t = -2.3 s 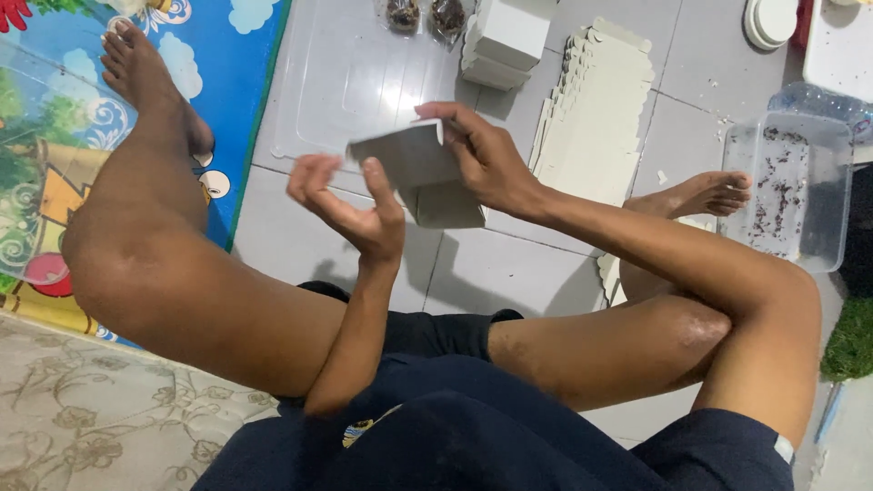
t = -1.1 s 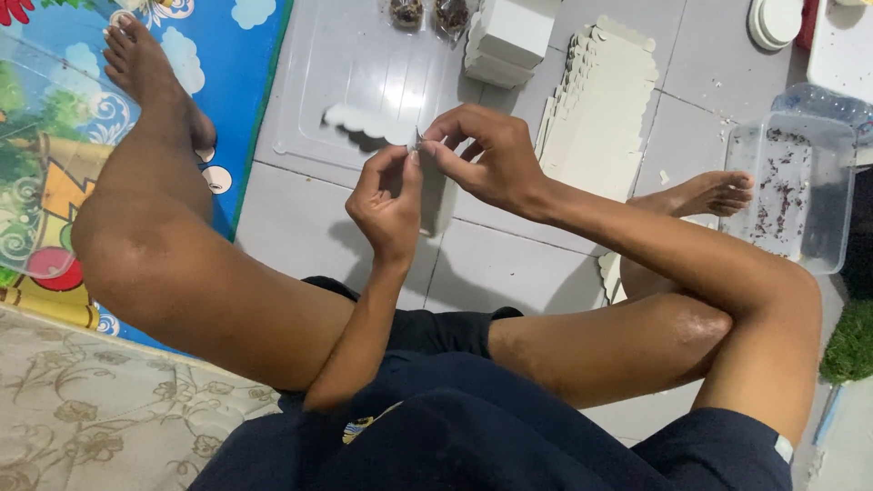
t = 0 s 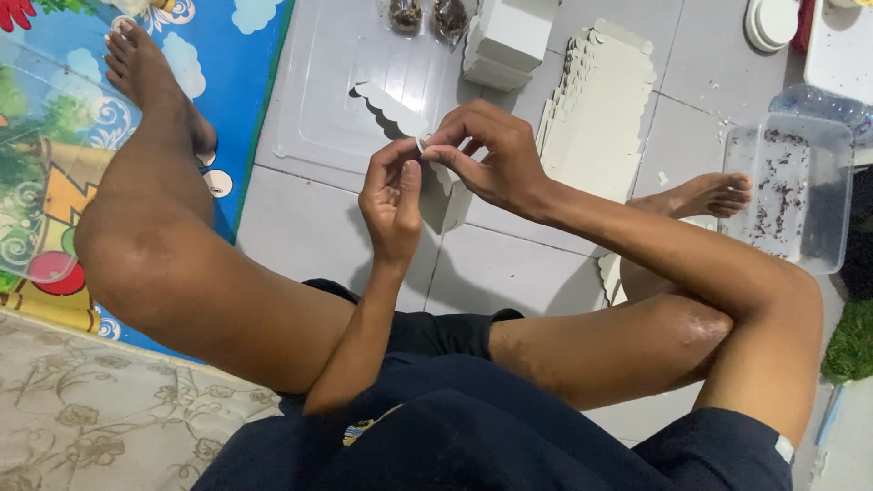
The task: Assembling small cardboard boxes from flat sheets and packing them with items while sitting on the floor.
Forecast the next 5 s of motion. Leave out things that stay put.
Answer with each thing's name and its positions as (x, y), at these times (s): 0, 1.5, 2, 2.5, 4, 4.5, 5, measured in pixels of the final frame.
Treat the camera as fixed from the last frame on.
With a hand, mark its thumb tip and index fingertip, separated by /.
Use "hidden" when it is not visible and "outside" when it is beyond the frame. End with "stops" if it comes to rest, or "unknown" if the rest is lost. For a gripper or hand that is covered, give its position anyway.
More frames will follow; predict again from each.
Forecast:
white cardboard box: (423, 153) (342, 98) (368, 125) (352, 108) (353, 84) (374, 140) (370, 136)
left hand: (410, 162)/(415, 142) (422, 160)/(418, 140) (402, 151)/(417, 145) (418, 152)/(412, 131) (427, 161)/(413, 131) (417, 173)/(412, 153) (431, 173)/(398, 157)
right hand: (428, 149)/(434, 143) (430, 172)/(413, 131) (431, 155)/(434, 127) (428, 141)/(436, 136) (438, 144)/(451, 156) (418, 159)/(435, 163) (429, 148)/(415, 135)

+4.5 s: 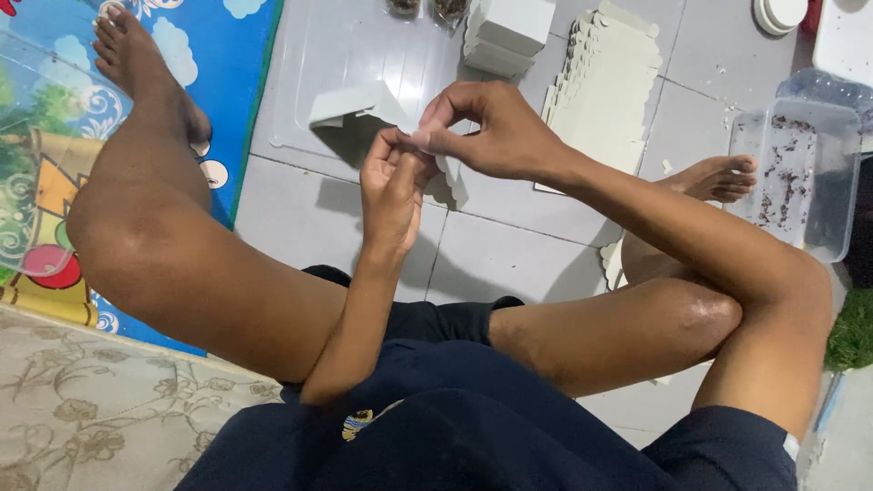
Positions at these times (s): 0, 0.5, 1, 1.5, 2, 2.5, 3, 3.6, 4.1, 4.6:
white cardboard box: (371, 125) (367, 121) (430, 159) (399, 137) (406, 146) (386, 125) (400, 125) (397, 108) stops
wrapped chocolate pastry: (447, 7) (447, 7) (447, 7) (434, 2) outside (412, 133) (406, 153) (393, 129) hidden hidden
left hand: (416, 160)/(411, 139) (431, 159)/(397, 143) (391, 134)/(385, 117) (389, 123)/(335, 111) (365, 143)/(331, 124) (350, 116)/(338, 115) (362, 108)/(356, 93) (351, 127)/(365, 100) (379, 121)/(367, 119) (377, 113)/(365, 109)
right hand: (417, 145)/(435, 149) (429, 133)/(414, 119) (459, 85)/(450, 79) outside (433, 20)/outside (417, 153)/(415, 128) (431, 122)/(447, 85) (442, 113)/(422, 94) (424, 112)/(439, 109) (429, 99)/(435, 103)

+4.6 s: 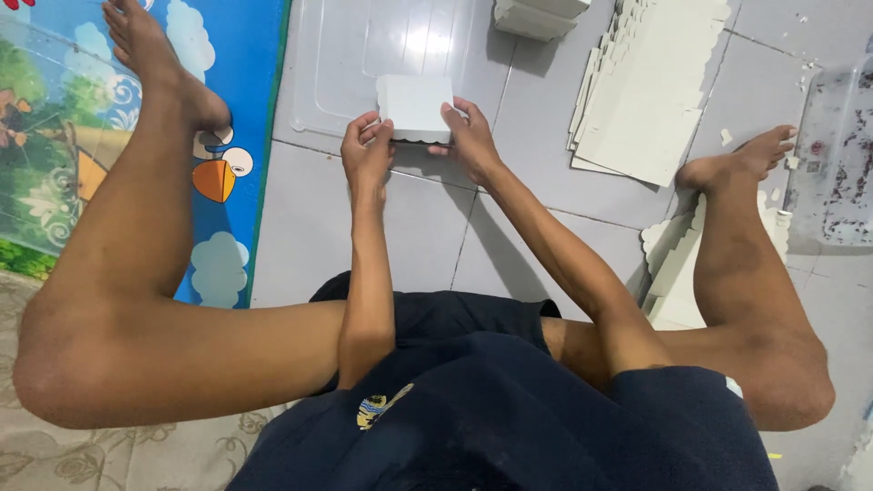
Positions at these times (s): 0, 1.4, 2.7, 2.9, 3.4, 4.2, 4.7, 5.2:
white cardboard box: (415, 109) (409, 120) (402, 113) (399, 114) (401, 108) (413, 104) outside outside
left hand: (389, 124)/(376, 117) (392, 128)/(377, 120) (385, 131)/(356, 119) (382, 135)/(374, 123) (380, 108)/(364, 82) (379, 113)/(372, 84) (400, 96)/(385, 72) (413, 109)/(406, 75)
right hand: (445, 104)/(453, 101) (435, 118)/(441, 110) (431, 115)/(441, 92) (425, 117)/(430, 95) (420, 111)/(435, 77) (426, 97)/(448, 67) outside outside

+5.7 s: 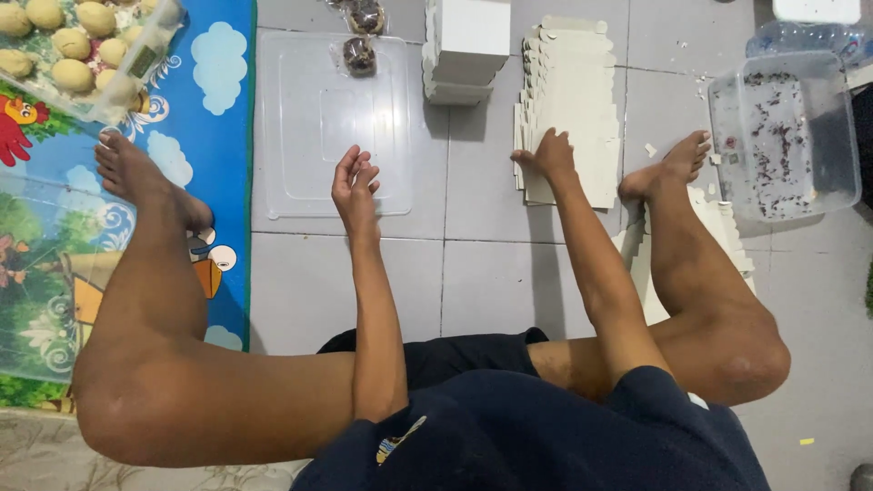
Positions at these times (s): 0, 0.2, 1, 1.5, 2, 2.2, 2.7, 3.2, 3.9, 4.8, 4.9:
white scalloped cardboard box blank: (574, 115) (575, 117) (597, 131) (346, 157) (357, 187) (356, 174) (306, 168) (285, 196) (362, 222) (442, 281) (437, 291)
wrapped chocolate pastry: (359, 55) (359, 55) (359, 55) (355, 60) (352, 66) (351, 69) (369, 131) (374, 186) stops
left hand: (369, 167)/(356, 148) (365, 164)/(354, 147) (424, 195)/(426, 171) (450, 251)/(365, 224) (132, 150)/(100, 131) (134, 145)/(105, 128) (111, 130)/(89, 123) (224, 207)/(212, 217) (358, 214)/(344, 215) (478, 215)/(447, 191) (487, 240)/(447, 186)
right hand: (517, 154)/(554, 131) (544, 148)/(547, 154) (605, 83)/(622, 100) (367, 167)/(365, 165) (369, 94)/(348, 68) (364, 85)/(343, 51) (374, 139)/(369, 116) (366, 213)/(351, 158) (402, 200)/(408, 198) (455, 164)/(465, 177) (457, 158)/(468, 175)

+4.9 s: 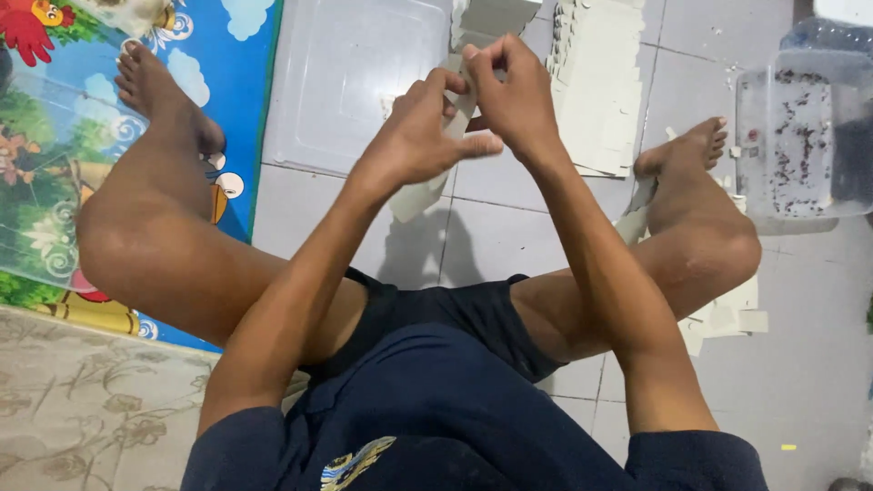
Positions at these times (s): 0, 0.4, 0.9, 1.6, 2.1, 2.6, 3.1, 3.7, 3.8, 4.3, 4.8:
white scalloped cardboard box blank: (436, 170) (444, 106) (436, 130) (424, 133) (432, 54) (457, 131) (418, 74) (410, 68) (410, 66) (417, 71) (408, 60)
left hand: (492, 144)/(458, 92) (424, 112)/(434, 37) (414, 86)/(438, 43) (401, 79)/(414, 58) (416, 112)/(413, 83) (450, 141)/(444, 127) (452, 117)/(446, 124) (451, 106)/(447, 119) (453, 108)/(447, 119) (442, 106)/(445, 117) (448, 114)/(445, 95)
right hand: (469, 52)/(479, 76) (445, 54)/(453, 86) (473, 42)/(462, 75) (449, 72)/(465, 102) (470, 105)/(482, 49) (470, 147)/(477, 113) (464, 126)/(472, 91) (465, 112)/(473, 82) (462, 112)/(472, 83) (454, 113)/(463, 87) (459, 100)/(471, 104)

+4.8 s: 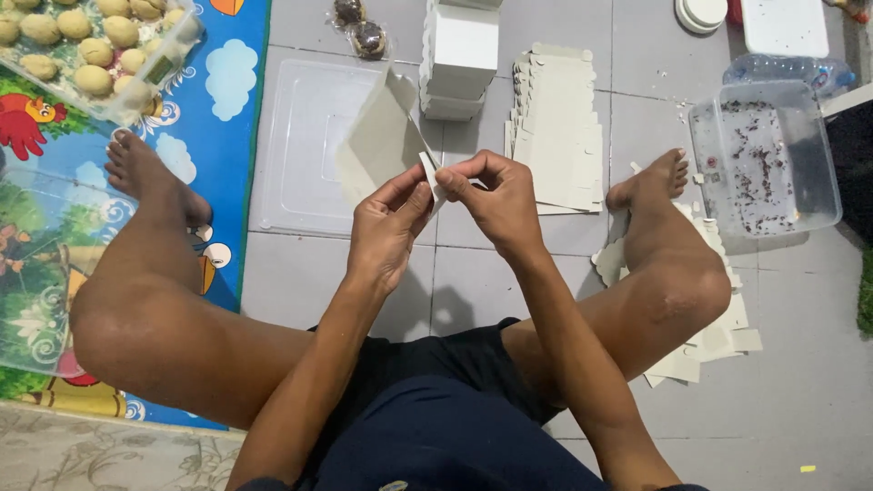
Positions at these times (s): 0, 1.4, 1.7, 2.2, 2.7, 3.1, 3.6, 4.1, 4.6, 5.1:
white scalloped cardboard box blank: (386, 143) (430, 205) (428, 188) (417, 175) (412, 181) (413, 180) (430, 193) (425, 201) (407, 158) (394, 159)
left hand: (428, 188)/(423, 170) (347, 164)/(347, 140) (368, 150)/(318, 127) (398, 168)/(386, 153) (418, 185)/(414, 177) (438, 193)/(431, 180) (444, 199)/(428, 169) (439, 191)/(431, 172) (430, 193)/(420, 168) (455, 208)/(453, 168)
right hand: (436, 175)/(448, 177) (515, 193)/(470, 143) (473, 172)/(471, 147) (452, 171)/(456, 155) (448, 177)/(452, 176) (455, 178)/(457, 180) (457, 182)/(461, 183) (452, 181)/(459, 184) (427, 198)/(450, 175) (477, 159)/(464, 126)

